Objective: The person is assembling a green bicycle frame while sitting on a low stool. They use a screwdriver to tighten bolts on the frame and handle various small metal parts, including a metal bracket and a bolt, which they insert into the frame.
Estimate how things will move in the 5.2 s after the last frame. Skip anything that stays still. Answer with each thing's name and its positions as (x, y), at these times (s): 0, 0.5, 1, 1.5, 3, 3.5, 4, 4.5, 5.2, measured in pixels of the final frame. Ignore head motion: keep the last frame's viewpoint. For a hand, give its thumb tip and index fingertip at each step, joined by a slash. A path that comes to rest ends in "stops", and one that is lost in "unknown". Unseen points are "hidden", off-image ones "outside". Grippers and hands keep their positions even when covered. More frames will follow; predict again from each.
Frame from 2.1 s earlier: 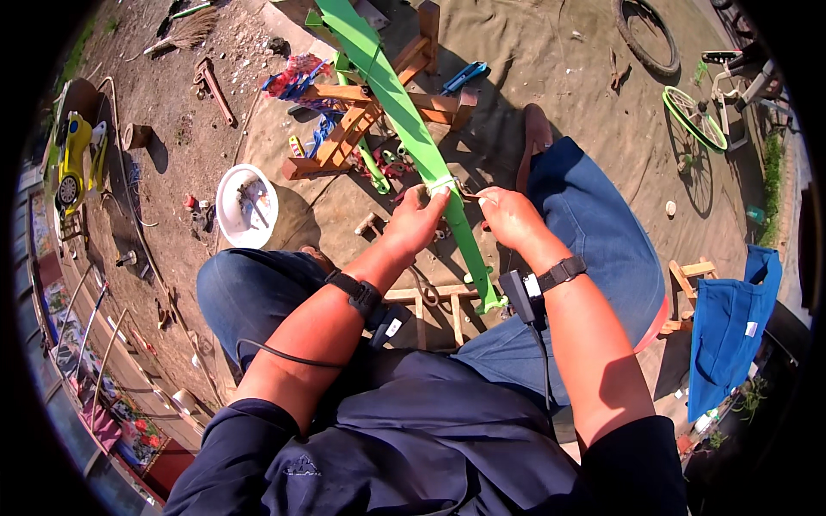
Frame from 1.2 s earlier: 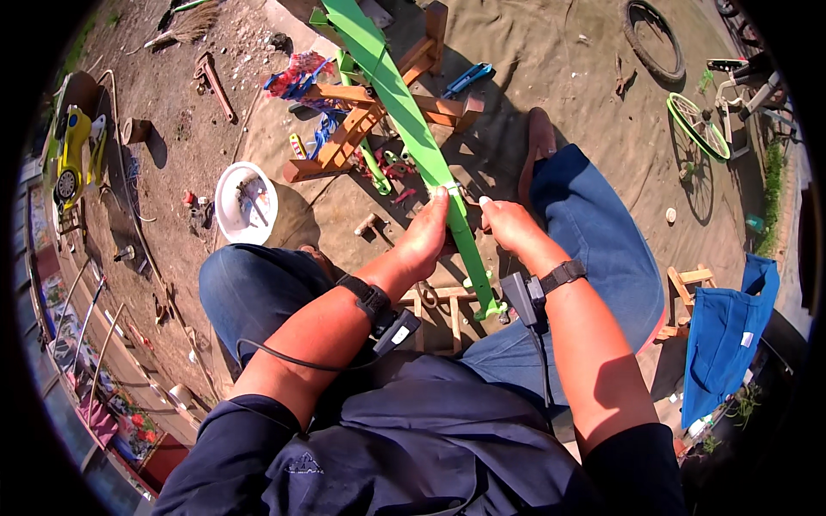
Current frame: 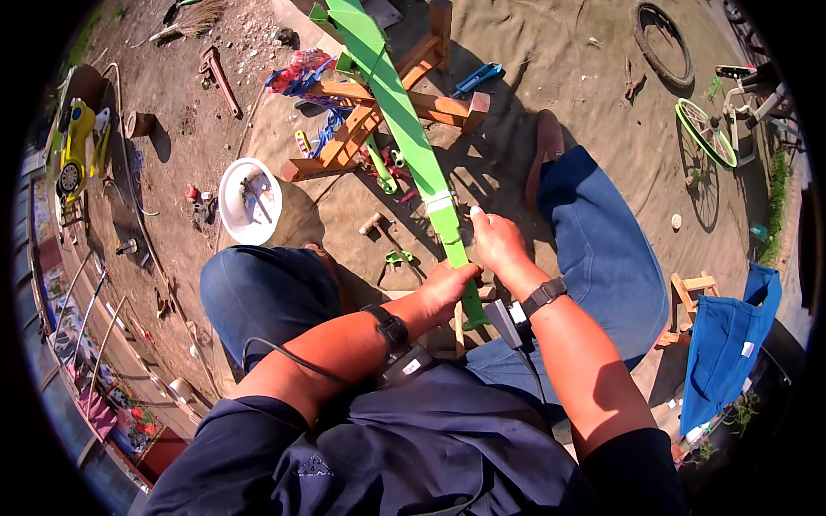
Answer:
green bicycle frame: (412, 139) (400, 137) (392, 135) (375, 134) (363, 149) (365, 139) (363, 133) (354, 131) (355, 140)
rusty offset ring wrench: (470, 215) (461, 216) (460, 211) (447, 206) (434, 177) (428, 161) (418, 157) (439, 242) (426, 187)
left hand: (480, 268)/(482, 270) (475, 268)/(478, 274) (476, 273)/(474, 277) (461, 269)/(457, 278) (438, 286)/(435, 300) (436, 275)/(434, 288) (435, 270)/(430, 283) (430, 268)/(424, 277) (428, 275)/(422, 285)
right hand: (476, 208)/(480, 232) (470, 205)/(469, 222) (467, 203)/(463, 215) (456, 195)/(453, 208) (434, 132)/(428, 149) (414, 124)/(415, 117) (407, 96)/(400, 95) (445, 269)/(439, 236) (425, 170)/(421, 169)

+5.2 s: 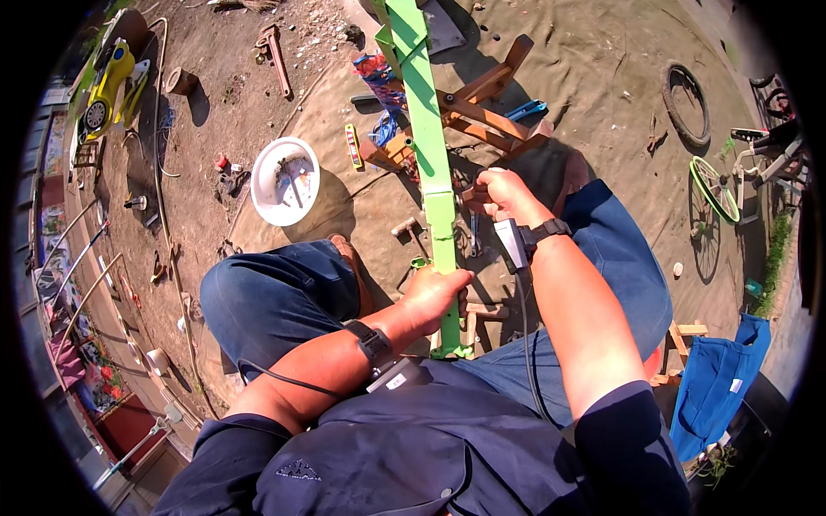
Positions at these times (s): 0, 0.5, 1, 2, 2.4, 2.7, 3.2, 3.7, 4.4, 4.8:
rusty offset ring wrench: (475, 197) (491, 165) (481, 240) (474, 199) (475, 196) (475, 194) (477, 190) (477, 190) (476, 196) (479, 201)
right hand: (477, 182)/(473, 180) (513, 120)/(490, 135) (480, 252)/(476, 246) (463, 189)/(469, 205) (463, 191)/(463, 196) (463, 195)/(462, 197) (461, 193)/(463, 193) (463, 199)/(460, 193) (464, 194)/(462, 194) (469, 186)/(468, 186)

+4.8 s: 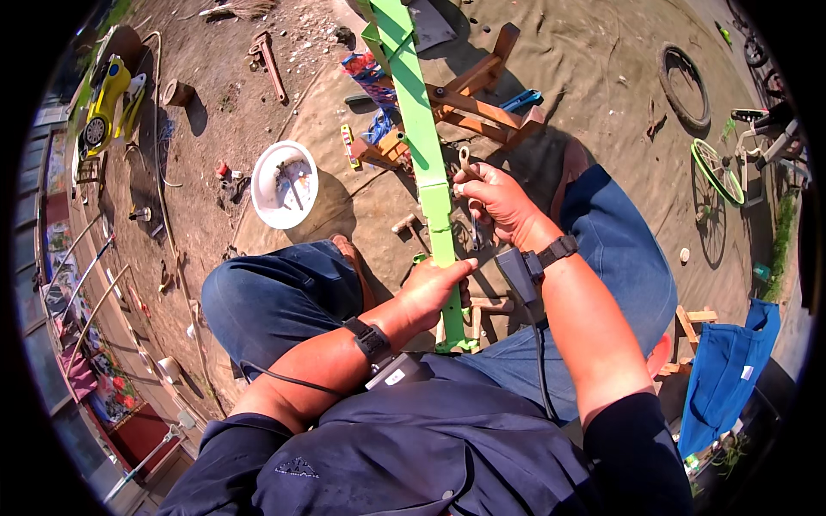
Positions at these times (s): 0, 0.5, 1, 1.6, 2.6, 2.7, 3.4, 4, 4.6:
rusty offset ring wrench: (471, 193) (466, 201) (467, 198) (480, 180) (496, 170) (495, 169) (460, 159) (490, 219) (478, 230)
left hand: (473, 263)/(466, 271) (471, 264)/(465, 270) (473, 264)/(467, 271) (471, 264)/(465, 271) (456, 237)/(458, 238) (451, 232)/(453, 234) (336, 183)/(327, 183) (323, 197)/(311, 189) (451, 259)/(451, 268)
right hand: (460, 180)/(459, 179) (453, 187)/(454, 193) (456, 191)/(456, 193) (461, 185)/(464, 179) (478, 166)/(474, 155) (476, 168)/(473, 157) (442, 169)/(440, 153) (477, 190)/(475, 194) (461, 202)/(457, 212)

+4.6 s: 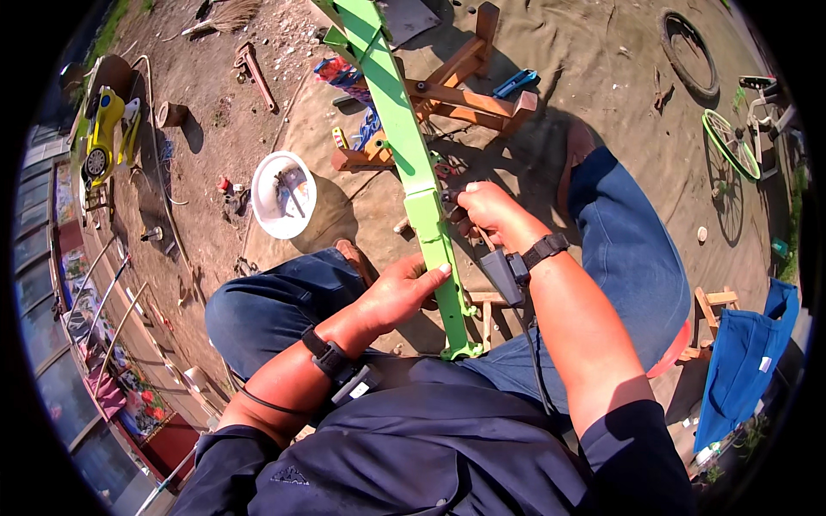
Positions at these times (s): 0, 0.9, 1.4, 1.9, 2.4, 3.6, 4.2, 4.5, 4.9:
rusty offset ring wrench: (478, 228) (476, 219) (469, 218) (468, 219) (477, 216) (476, 211) (480, 208) (473, 190) (465, 174)
left hand: (446, 265)/(449, 272) (451, 266)/(457, 270) (452, 266)/(454, 272) (451, 261)/(460, 270) (453, 259)/(464, 275) (454, 266)/(462, 282) stops
right hand: (458, 200)/(455, 210) (460, 198)/(466, 218) (458, 201)/(459, 205) (463, 215)/(465, 208) (470, 221)/(471, 230) (467, 220)/(483, 227) (478, 195)/(470, 201) (465, 177)/(463, 183) (459, 156)/(464, 145)

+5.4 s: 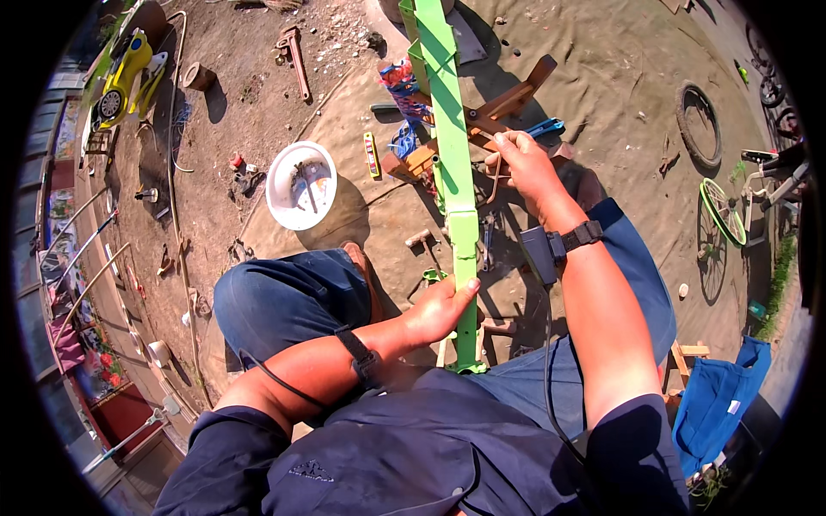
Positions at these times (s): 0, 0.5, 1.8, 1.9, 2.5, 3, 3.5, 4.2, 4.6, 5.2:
rusty offset ring wrench: (497, 174) (510, 238) (499, 172) (499, 172) (488, 240) (491, 231) (494, 220) (495, 226) (494, 227) (496, 218)
right hand: (502, 137)/(497, 141) (516, 228)/(505, 219) (499, 167)/(492, 167) (513, 159)/(497, 161) (479, 246)/(472, 244) (486, 218)/(486, 223) (480, 209)/(479, 211) (483, 214)/(482, 214) (483, 212)/(481, 213) (482, 205)/(481, 209)

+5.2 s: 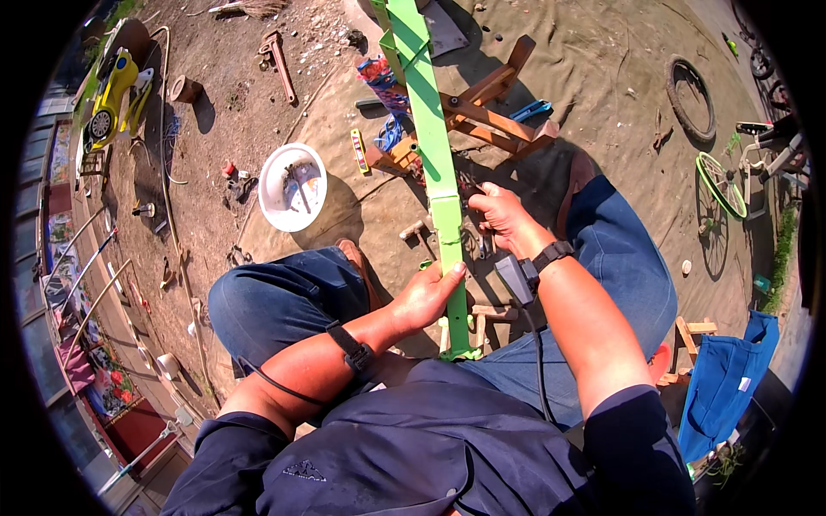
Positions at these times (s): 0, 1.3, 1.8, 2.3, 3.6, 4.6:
green bicycle frame: (434, 139) (434, 139) (434, 139) (442, 138) (412, 64) (412, 64)
rusty offset ring wrench: (484, 204) (485, 204) (481, 213) (501, 181) (262, 200) (302, 146)
left hand: (459, 263)/(463, 280) (459, 263)/(463, 280) (461, 264)/(465, 281) (469, 264)/(472, 277) (169, 238)/(178, 228) (327, 322)/(334, 326)
right hand: (469, 192)/(468, 196) (471, 192)/(475, 198) (470, 202)/(471, 202) (487, 163)/(485, 164) (240, 177)/(250, 169) (296, 120)/(306, 115)

